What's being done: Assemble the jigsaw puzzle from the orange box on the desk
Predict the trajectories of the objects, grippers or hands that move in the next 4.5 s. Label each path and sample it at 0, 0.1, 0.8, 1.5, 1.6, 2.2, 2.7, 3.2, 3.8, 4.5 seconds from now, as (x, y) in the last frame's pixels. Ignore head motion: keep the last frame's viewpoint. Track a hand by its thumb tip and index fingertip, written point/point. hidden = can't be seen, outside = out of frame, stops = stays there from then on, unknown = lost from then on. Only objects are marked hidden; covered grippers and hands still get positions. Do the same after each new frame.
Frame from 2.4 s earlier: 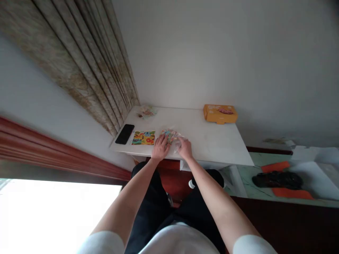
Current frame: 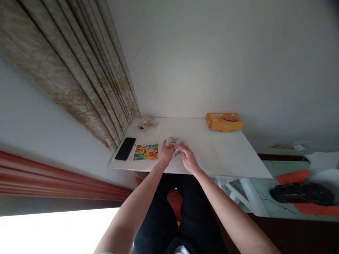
clear plastic bag of small pieces: (175, 147) (178, 147) (177, 144) (155, 132) (152, 130) (138, 122) stops
folded colorful picture card: (146, 152) (146, 152) (146, 152) (146, 152) (146, 152) (148, 152) (148, 154) (156, 139) (168, 147) (169, 148)
left hand: (176, 145)/(167, 139) (178, 146)/(173, 139) (175, 143)/(174, 143) unknown
right hand: (183, 152)/(175, 146) (184, 152)/(179, 142) (185, 146)/(179, 146) (185, 149)/(187, 150) (185, 150)/(187, 150) (185, 151)/(186, 151) (186, 152)/(186, 151) (186, 150)/(186, 150) (182, 149)/(180, 151) (178, 152)/(174, 148)

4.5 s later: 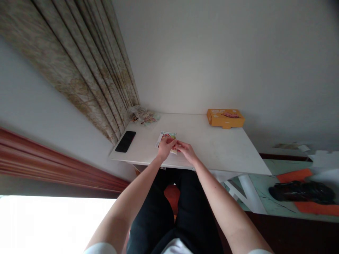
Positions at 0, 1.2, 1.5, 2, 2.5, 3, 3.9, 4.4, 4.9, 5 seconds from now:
folded colorful picture card: (167, 140) (169, 141) (169, 138) (167, 127) (157, 129) (161, 133) (168, 145) (178, 137) (169, 146) (165, 147)
left hand: (176, 140)/(174, 142) (176, 144)/(178, 139) (175, 144)/(177, 140) (161, 118)/(166, 114) (159, 117)/(164, 115) (153, 118)/(159, 119) (167, 135)/(166, 129) (168, 138)/(164, 133) (156, 141)/(159, 134) (152, 140)/(154, 134)
right hand: (176, 146)/(172, 141) (176, 148)/(177, 140) (175, 148)/(178, 139) (174, 142)/(179, 134) (154, 148)/(170, 126) (175, 137)/(182, 130) (174, 147)/(174, 145) (181, 143)/(182, 142) (177, 151)/(181, 143) (173, 152)/(178, 140)

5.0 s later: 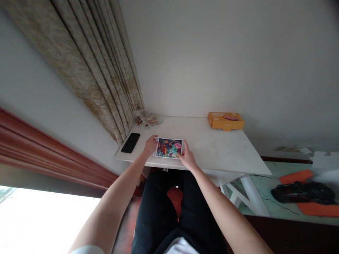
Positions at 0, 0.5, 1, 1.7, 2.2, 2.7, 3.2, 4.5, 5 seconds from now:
folded colorful picture card: (169, 148) (156, 145) (152, 145) stops
orange puzzle box: (226, 121) (226, 121) (226, 121) (225, 120) (225, 121) (211, 130) (189, 143) stops
left hand: (156, 142)/(158, 136) (160, 146)/(162, 141) (159, 146)/(160, 141) (185, 143)/(186, 138) (160, 140)/(157, 135) (163, 139)/(166, 136) (173, 147)/(172, 138) (172, 120)/(172, 122) unknown
right hand: (177, 153)/(181, 142) (163, 149)/(162, 148) (210, 141)/(212, 139) (232, 118)/(247, 122) (231, 119)/(242, 121) unknown

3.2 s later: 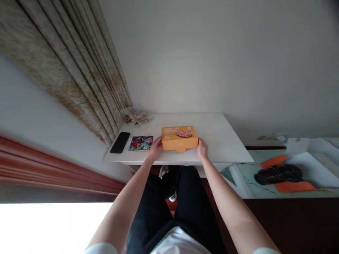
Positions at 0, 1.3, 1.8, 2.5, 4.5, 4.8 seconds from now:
orange puzzle box: (180, 138) (180, 136) (179, 137) (178, 136) (180, 116) (181, 125)
pile of orange-backed jigsaw pieces: hidden (178, 140) (178, 142) (177, 140) (178, 121) hidden
left hand: (164, 144)/(163, 135) (161, 117)/(162, 119) unknown
right hand: (200, 138)/(194, 139) (195, 143)/(194, 141) (195, 144)/(195, 140) (190, 135)/(190, 135) (191, 121)/(191, 121) (194, 128)/(197, 128)

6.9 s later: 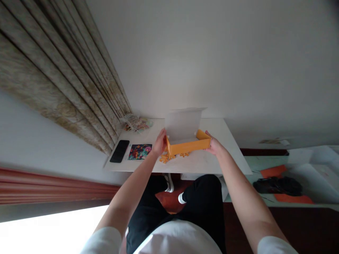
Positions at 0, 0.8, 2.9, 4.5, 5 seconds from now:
orange puzzle box: (188, 140) (199, 143) (214, 123) stops
left hand: (167, 130)/(170, 129) (183, 139)/(181, 138) (166, 152)/(164, 145) (171, 141)/(171, 138) (170, 136)/(169, 133)
right hand: (204, 130)/(198, 136) (209, 147)/(216, 142) (200, 130)/(207, 130) unknown

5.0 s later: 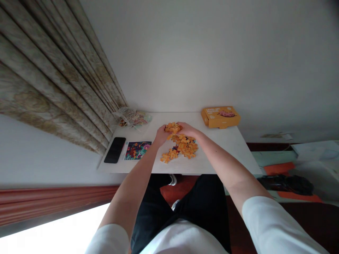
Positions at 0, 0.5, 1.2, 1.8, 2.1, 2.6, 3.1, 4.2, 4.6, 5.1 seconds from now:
large clump of jigsaw pieces: (173, 128) (167, 128) (167, 132) stops
small clump of jigsaw pieces: (167, 157) (167, 157) (167, 157) (172, 156) (171, 156) (170, 155) (166, 149) (165, 144) stops
small clump of jigsaw pieces: hidden hidden (178, 140) (178, 139) (178, 139) (182, 137) hidden (185, 139) (180, 133) (179, 134)
left hand: (172, 133)/(171, 130) (164, 132)/(167, 130) (166, 146)/(163, 138) (176, 153)/(172, 147) (171, 147)/(171, 147) (172, 160)/(169, 151) (167, 150)/(166, 147) (164, 153)/(170, 149) (185, 157)/(187, 150) (177, 148)/(181, 144)
right hand: (177, 135)/(174, 129) (172, 129)/(167, 127) (177, 139)/(179, 133) (177, 142)/(179, 138) (177, 144)/(179, 136) (181, 138)/(183, 139) unknown

